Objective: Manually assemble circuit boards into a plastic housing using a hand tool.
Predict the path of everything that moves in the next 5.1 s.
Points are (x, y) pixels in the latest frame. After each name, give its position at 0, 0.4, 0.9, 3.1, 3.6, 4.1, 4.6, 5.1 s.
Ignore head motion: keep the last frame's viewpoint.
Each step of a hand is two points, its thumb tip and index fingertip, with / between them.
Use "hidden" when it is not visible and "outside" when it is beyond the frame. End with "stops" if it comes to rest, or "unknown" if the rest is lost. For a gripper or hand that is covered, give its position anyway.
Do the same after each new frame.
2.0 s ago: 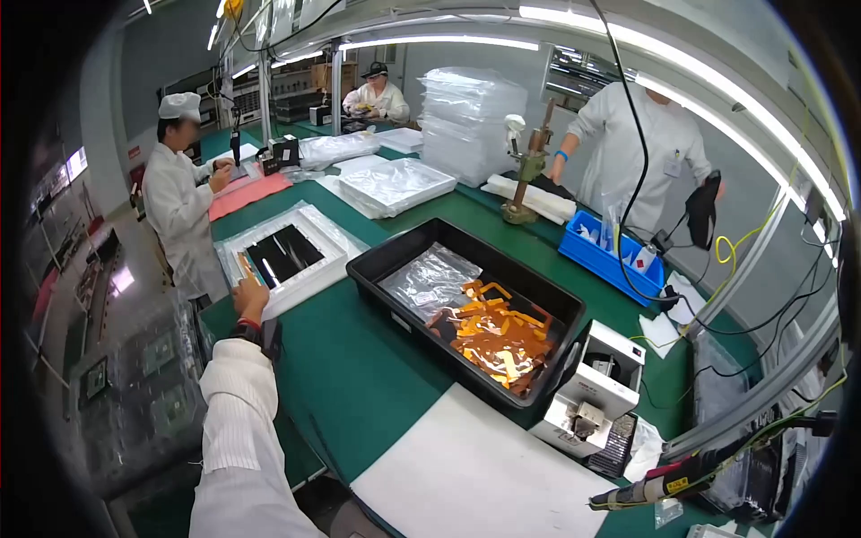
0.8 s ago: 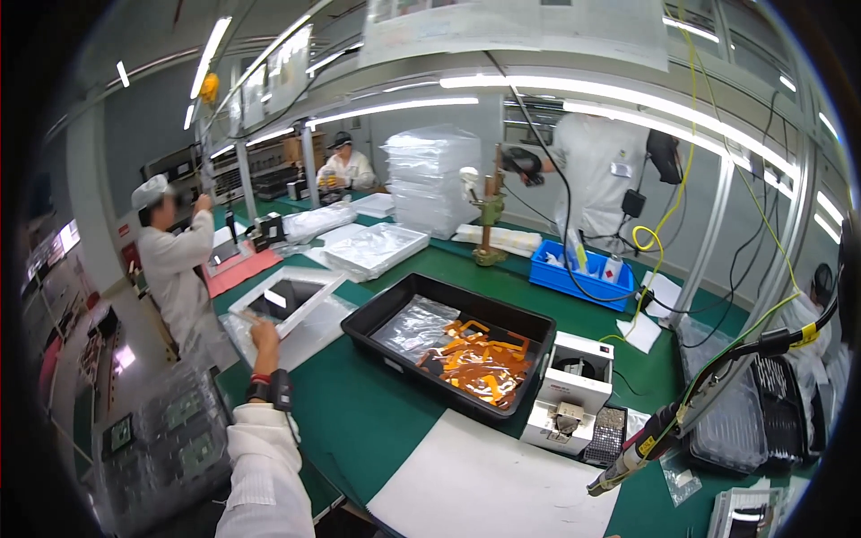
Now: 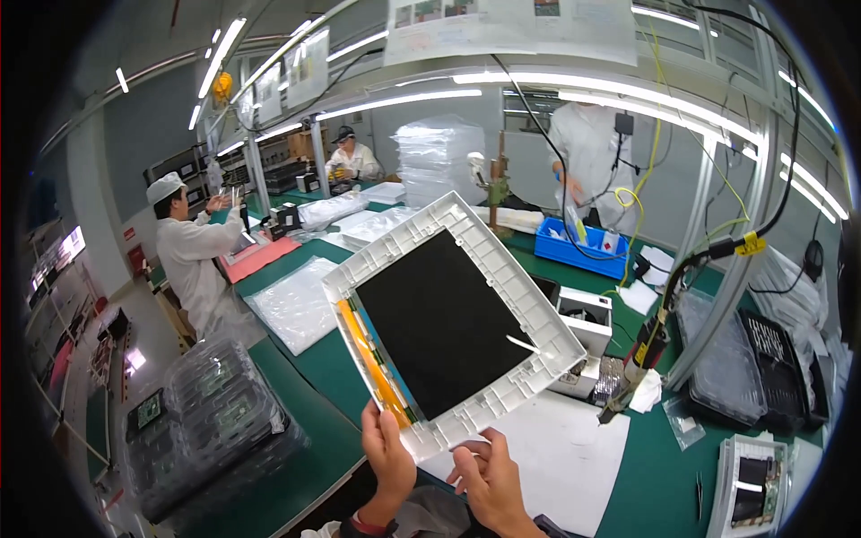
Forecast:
white plastic housing with display panel: (444, 323) (455, 369) (483, 441) (540, 461) stops
left hand: (382, 413)/(383, 392) (319, 393)/(348, 370) (395, 407)/(403, 404) outside outside outside outside outside
right hand: (460, 450)/(474, 437) (512, 453)/(517, 459) (551, 485)/(549, 490) (458, 536)/outside outside (461, 537)/outside outside outside

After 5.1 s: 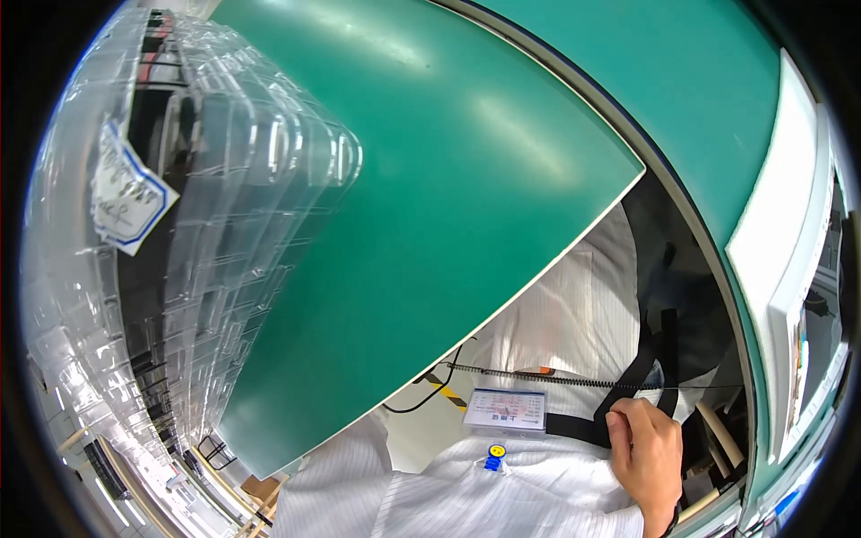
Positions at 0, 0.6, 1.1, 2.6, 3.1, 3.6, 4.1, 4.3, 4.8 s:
empty black plastic tray: (462, 308) (470, 266) (449, 275) (412, 445) outside hidden hidden hidden hidden
left hand: (386, 291)/(381, 293) (408, 262)/(403, 249) (354, 266)/(347, 265) (425, 509)/(415, 513) outside unknown
right hand: (616, 416)/(620, 414) (652, 392)/(656, 390) (656, 384)/(660, 380) (675, 512)/(674, 498) (660, 531)/(664, 522) outside unknown

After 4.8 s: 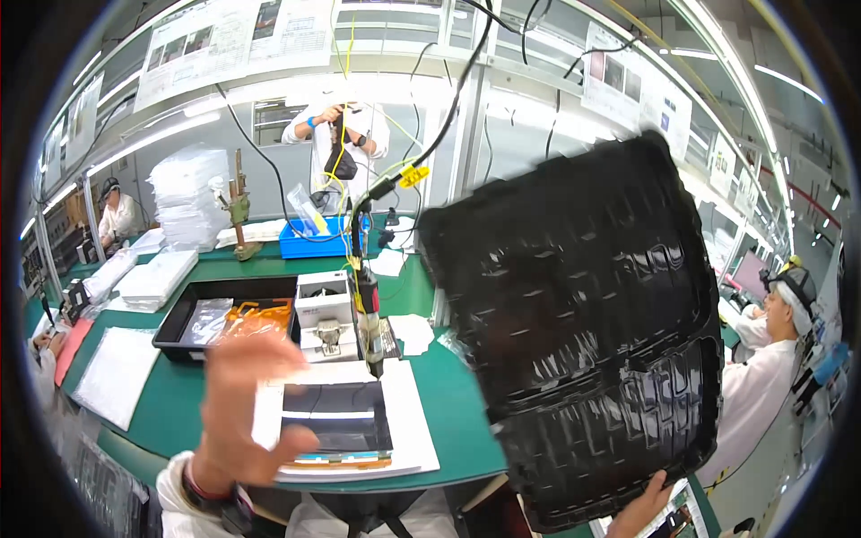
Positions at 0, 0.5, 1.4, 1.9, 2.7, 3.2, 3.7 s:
empty black plastic tray: (579, 330) (568, 333) (493, 274) (474, 276) hidden hidden hidden
left hand: (323, 441)/(295, 377) (291, 432)/(288, 426) (283, 425)/(277, 419) (299, 421)/(296, 413) outside outside outside
right hand: (663, 471)/(664, 465) (643, 388)/(640, 398) (513, 291)/(525, 286) (483, 306)/(488, 294) unknown

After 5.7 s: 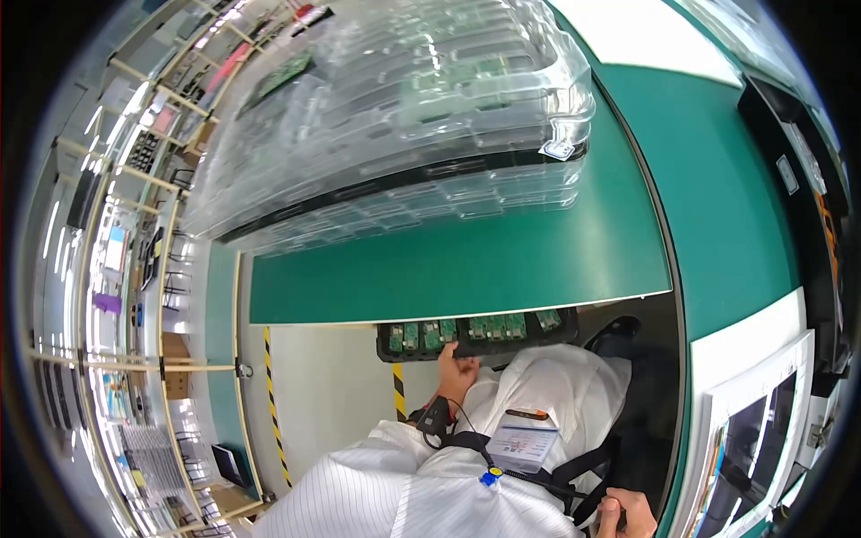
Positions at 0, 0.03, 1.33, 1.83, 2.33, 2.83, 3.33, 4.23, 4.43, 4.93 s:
black tray of green circuit boards: (471, 331) (470, 332) hidden (428, 419) (350, 458) (296, 491) (229, 483) (132, 340) (817, 192) hidden
left hand: (452, 340)/(454, 342) (451, 347)/(455, 349) (441, 438)/(451, 433) (423, 468)/(433, 460) (358, 502)/(360, 494) (290, 526)/(294, 516) (237, 525)/(238, 506) unknown
right hand: (620, 497)/(616, 491) (619, 503)/(616, 496) (586, 418)/(595, 374) (565, 435)/(569, 389) (447, 473)/(453, 439) (362, 534)/(375, 496) outside/(288, 510) unknown

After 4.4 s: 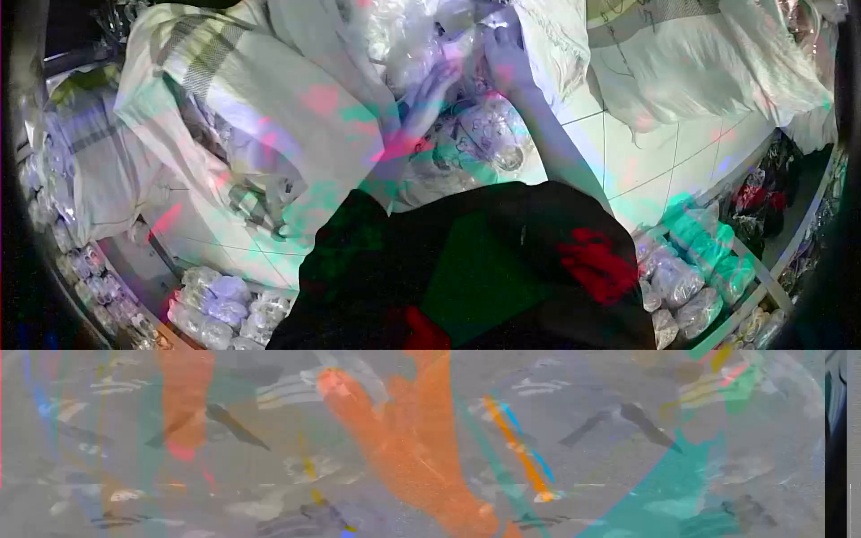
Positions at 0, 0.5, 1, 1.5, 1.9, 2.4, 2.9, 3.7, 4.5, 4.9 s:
black tray of green circuit boards: (325, 269) (502, 204) (521, 220) (534, 231) (544, 222) (551, 200) (538, 199) (539, 196) (550, 191) (556, 188)
black bin of orange flex cables: (555, 252) (555, 252) (555, 252) (555, 252) (555, 252) (555, 252) (555, 252) (595, 249) (603, 236) (607, 229)
left hand: (175, 286)/(198, 277) (403, 176)/(419, 180) (451, 168)/(465, 175) (453, 162)/(464, 170) (467, 152)/(485, 168) (435, 163)/(462, 170) (454, 172)/(461, 176) (458, 179)/(463, 186) (475, 173)/(477, 180) (486, 165)/(488, 172)
right hand: (325, 371)/(401, 308) (521, 291)/(580, 293) (593, 243)/(621, 239) (578, 231)/(581, 250) (579, 235)/(580, 239) (577, 224)/(580, 228) (553, 211)/(568, 224) (557, 261)/(560, 255) (575, 258)/(576, 246) (580, 248)/(582, 239)

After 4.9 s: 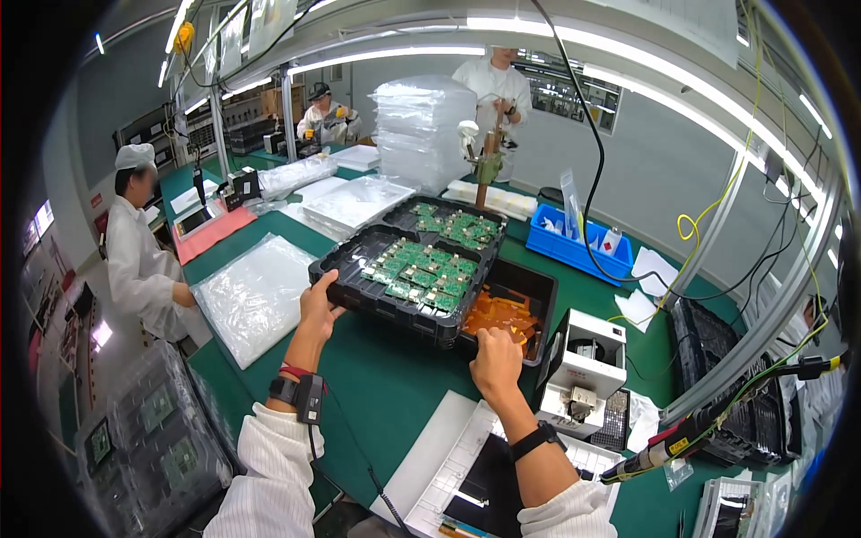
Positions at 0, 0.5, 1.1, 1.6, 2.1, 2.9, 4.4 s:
black tray of green circuit boards: (420, 262) (420, 267) (416, 269) (444, 281) (440, 269) stops
black bin of orange flex cables: (500, 309) (502, 309) (515, 333) stops
left hand: (334, 272)/(338, 276) (333, 277)/(337, 280) (325, 275)/(331, 280) (350, 282)/(356, 286) (384, 401)/(384, 360) unknown
right hand: (482, 354)/(482, 343) (482, 349)/(482, 339) (473, 370)/(476, 335) (500, 511)/(505, 491) (614, 533)/(618, 529) outside outside

